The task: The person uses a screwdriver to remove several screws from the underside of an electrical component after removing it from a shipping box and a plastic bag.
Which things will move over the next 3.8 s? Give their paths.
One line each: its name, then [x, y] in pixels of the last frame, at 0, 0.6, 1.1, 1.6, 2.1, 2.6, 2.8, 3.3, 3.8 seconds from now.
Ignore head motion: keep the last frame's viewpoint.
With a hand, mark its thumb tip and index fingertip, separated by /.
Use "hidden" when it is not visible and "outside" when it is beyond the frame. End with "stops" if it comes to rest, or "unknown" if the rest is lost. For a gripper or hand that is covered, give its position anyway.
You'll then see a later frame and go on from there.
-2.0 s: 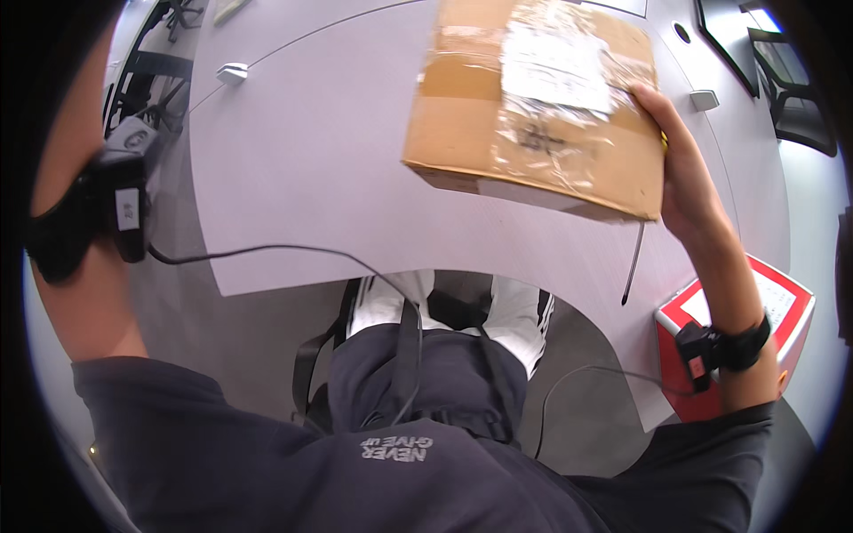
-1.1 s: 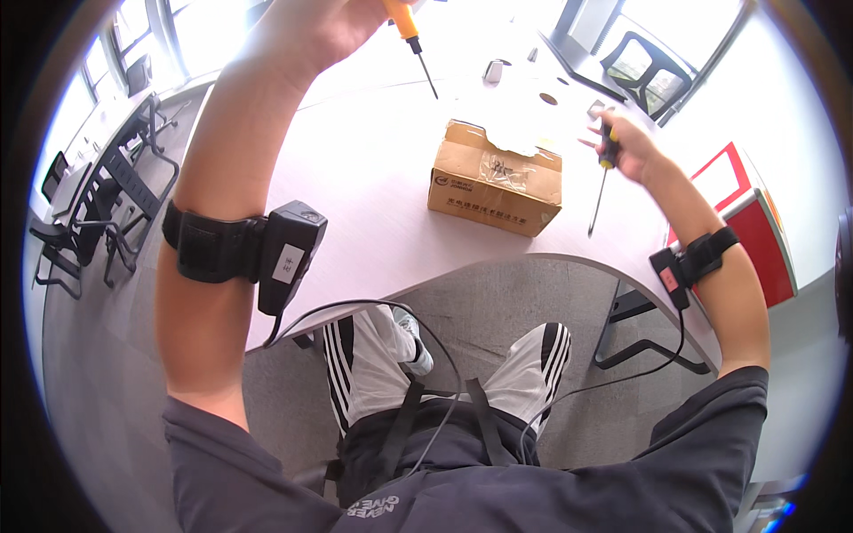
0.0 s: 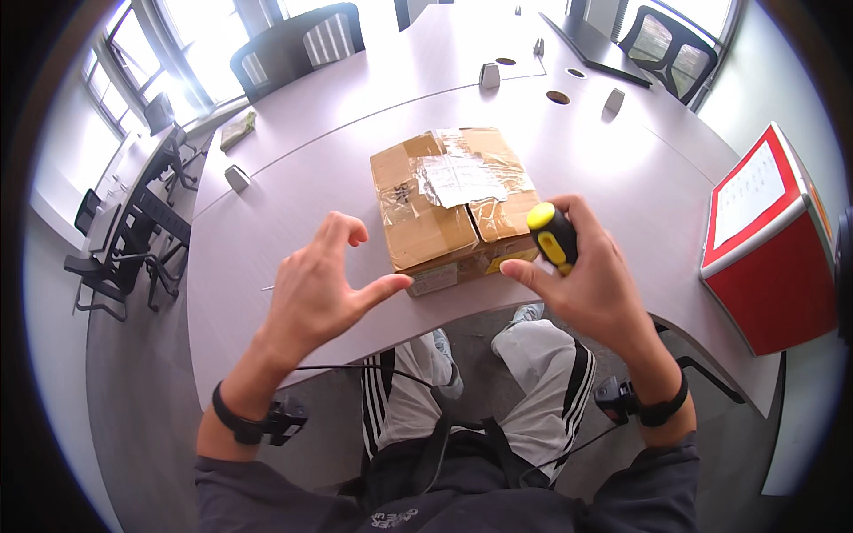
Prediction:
cardboard box: [456, 209] [473, 204] [458, 205] [452, 206] [458, 207] [459, 228] [455, 228] [455, 226] [443, 215]
black and yellow screwdriver: [553, 237] [595, 222] [515, 308] [535, 290] [575, 257] [596, 267] [556, 278] [547, 281] [540, 282]
small orange-yellow screwdriver: [271, 288] [271, 302] [271, 313] [287, 303] [306, 293] [328, 281] [325, 280] [312, 120] hidden
left hand: [403, 277]/[356, 242] [426, 271]/[388, 276] [355, 269]/[342, 255] [375, 262]/[364, 242] [406, 233]/[372, 200] [438, 333]/[434, 322] [428, 331]/[424, 310] [385, 191]/[380, 165] [410, 159]/[400, 146]
right hand: [509, 264]/[537, 220] [561, 214]/[587, 198] [501, 320]/[501, 277] [514, 298]/[526, 220] [551, 254]/[572, 215] [580, 275]/[567, 227] [529, 303]/[553, 221] [519, 299]/[554, 222] [515, 300]/[548, 225]

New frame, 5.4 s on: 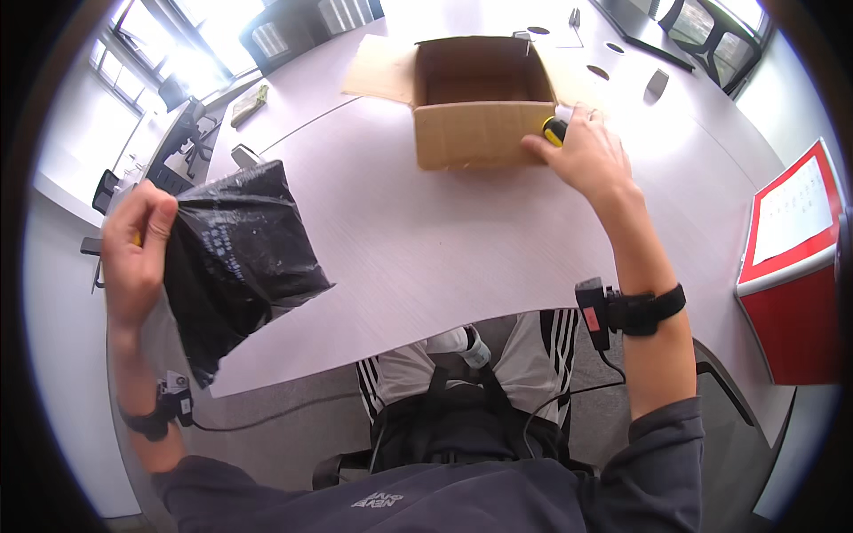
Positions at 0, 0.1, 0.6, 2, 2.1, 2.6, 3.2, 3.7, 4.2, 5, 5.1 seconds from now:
cardboard box: [482, 104] [476, 97] [471, 91] stops
black and yellow screwdriver: [556, 132] [549, 126] [485, 221] [450, 221] [450, 225] [444, 236] stops
small orange-yellow screwdriver: [137, 240] [137, 255] [211, 259] [201, 357] [220, 358] [427, 347] [503, 198] stops
black plastic bag: [240, 260] [237, 271] [268, 240] [269, 272] [254, 276] [254, 276] [274, 271] [270, 276] [266, 263] [279, 264] [284, 258]
left hand: [163, 196]/[157, 220] [168, 215]/[162, 238] [216, 179]/[229, 191] [206, 295]/[206, 296] [193, 298]/[188, 305] [397, 441]/[402, 437] [220, 327]/[224, 312] [236, 331]/[250, 331] [240, 316]/[251, 331] [255, 346]/[234, 329] [256, 349]/[247, 332]
right hand: [530, 154]/[575, 121] [531, 137]/[577, 111] [454, 236]/[480, 195] [456, 229]/[452, 197] [454, 231]/[450, 197] [392, 355]/[387, 361] [520, 193]/[526, 190] [295, 332]/[283, 311] [246, 320]/[260, 313] [237, 243]/[261, 251] [233, 253]/[254, 258]

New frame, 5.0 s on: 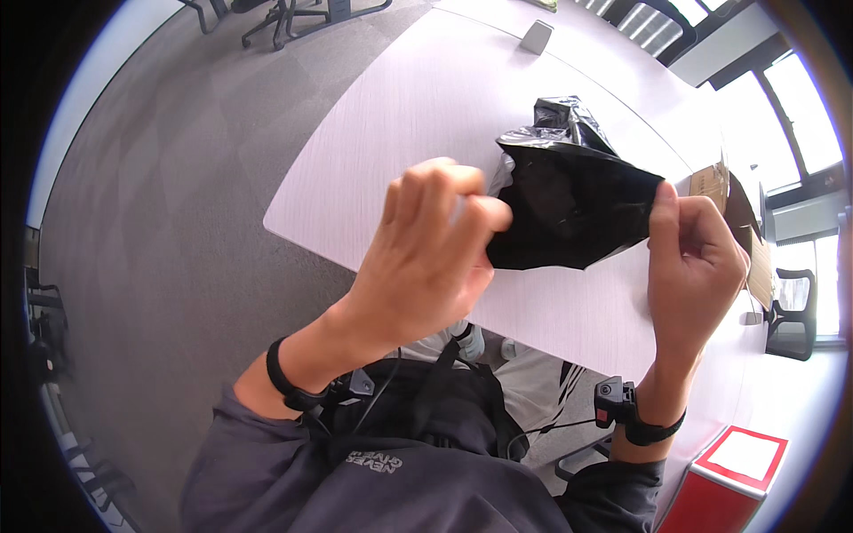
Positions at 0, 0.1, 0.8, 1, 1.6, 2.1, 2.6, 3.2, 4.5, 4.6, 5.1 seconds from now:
black plastic bag: [570, 193] [568, 188] [515, 184] [511, 172] [578, 181] [601, 176] [656, 180] [637, 57] [597, 73] stops
gray electrical connector: hidden hidden hidden hidden [521, 187] [406, 165] [429, 162] [431, 168] [439, 169] [440, 173] [440, 190]
small clear bag of metal pins: hidden hidden hidden hidden hidden hidden hidden [609, 172] [597, 171] [605, 178] [611, 196]
left hand: [472, 244]/[489, 211] [488, 256]/[521, 241] [530, 180]/[538, 190] [527, 162]/[545, 175] [474, 137]/[503, 124] [324, 163]/[347, 136] [357, 153]/[377, 132] [358, 159]/[380, 139] [364, 165]/[380, 140] [369, 180]/[380, 146] [387, 194]/[383, 184]
right hand: [652, 188]/[656, 222] [641, 187]/[647, 218] [617, 159]/[611, 165] [602, 157]/[593, 177] [664, 167]/[655, 178] [696, 164]/[689, 173] [760, 150]/[755, 147] [744, 120]/[732, 123] [595, 191]/[609, 181] [602, 193]/[616, 184] [612, 202]/[625, 189]

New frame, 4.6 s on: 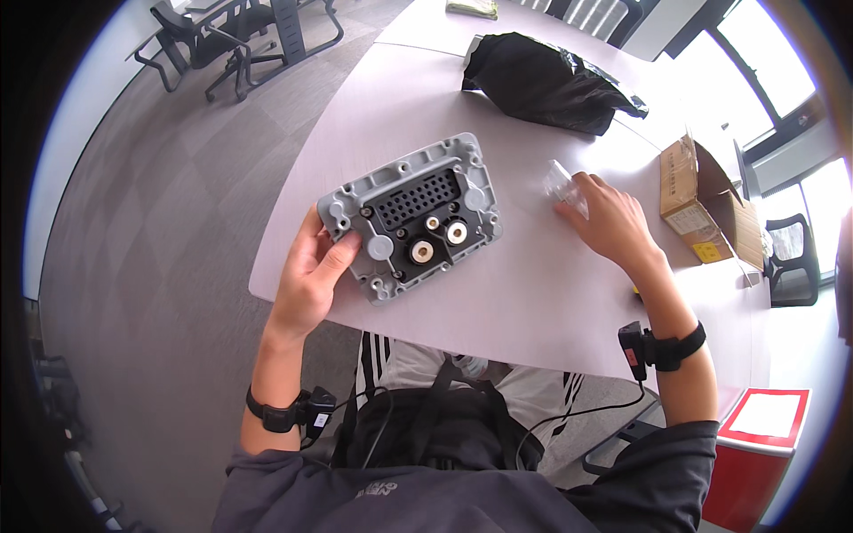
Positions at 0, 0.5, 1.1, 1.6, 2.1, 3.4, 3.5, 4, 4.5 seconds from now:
small orange-yellow screwdriver: [665, 286] [665, 286] [665, 286] [676, 278] [696, 331] [555, 351] [561, 350] [569, 357] [563, 347]
gray electrical connector: [411, 217] [412, 234] [390, 218] [446, 207] [490, 296] [484, 321] [484, 323] [482, 319] [487, 316]
small clear bag of metal pins: [564, 189] [573, 205] [566, 212] stops
left hand: [347, 234]/[352, 200] [366, 246]/[361, 237] [322, 231]/[328, 204] [383, 229]/[380, 213] [417, 302]/[419, 313] [443, 376]/[465, 396] [447, 375]/[466, 398] [449, 377]/[467, 390] [450, 377]/[470, 388]
right hand: [565, 203]/[577, 191] [576, 208]/[586, 193] [677, 292]/[684, 280] [676, 294]/[678, 289] [719, 330]/[708, 315] [661, 366]/[629, 386] [654, 381]/[629, 394] [652, 388]/[631, 395] [662, 376]/[629, 387]

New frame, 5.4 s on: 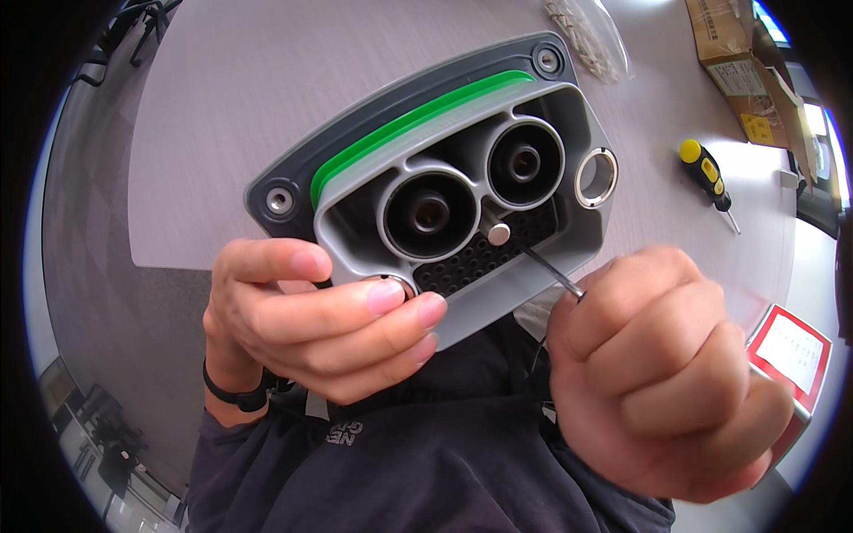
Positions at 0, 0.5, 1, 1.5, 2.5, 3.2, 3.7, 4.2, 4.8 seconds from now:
small orange-yellow screwdriver: [581, 296] [567, 272] [581, 280] [537, 257] [613, 338] [713, 339] [696, 326] [707, 321] [703, 358]
gray electrical connector: [446, 193] [448, 190] [450, 194] [446, 197] [442, 193] [346, 114] [367, 120] stops
left hand: [392, 321]/[418, 340] [391, 306]/[426, 338] [396, 313]/[428, 342] [399, 319]/[427, 346] [398, 312]/[426, 335] [183, 197]/[264, 112] [180, 151]/[302, 76] [215, 121]/[330, 83] [218, 143]/[317, 86]
right hand: [742, 483]/[673, 439] [748, 482]/[661, 436] [744, 463]/[680, 434] [722, 452]/[648, 420] [698, 527]/[660, 483] [797, 433]/[756, 435] [798, 405]/[751, 401] [804, 388]/[734, 386] [748, 492]/[715, 359]

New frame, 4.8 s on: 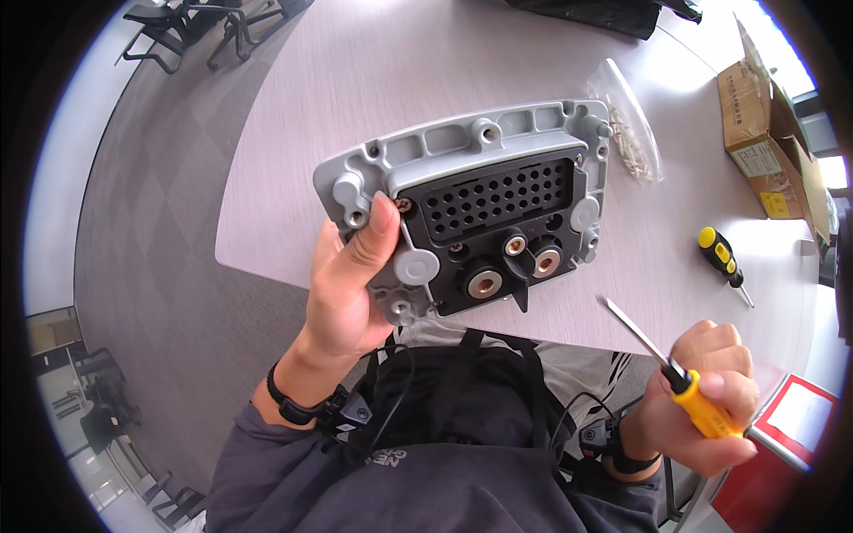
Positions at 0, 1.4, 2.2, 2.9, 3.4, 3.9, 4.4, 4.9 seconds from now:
small orange-yellow screwdriver: [686, 389] [610, 311] [630, 321] [672, 265] [676, 315] [635, 275] [681, 148] [679, 99]
left hand: [366, 198]/[433, 169] [359, 180]/[439, 157] [346, 202]/[422, 172] [334, 218]/[423, 181] [354, 210]/[435, 174] [364, 194]/[439, 171] [372, 173]/[441, 164] [392, 171]/[443, 162]
right hand: [731, 500]/[693, 388] [609, 413]/[620, 280] [627, 439]/[632, 296] [743, 248]/[664, 234] [742, 378]/[688, 283] [692, 360]/[657, 231] [734, 88]/[681, 104] [683, 21]/[646, 62]

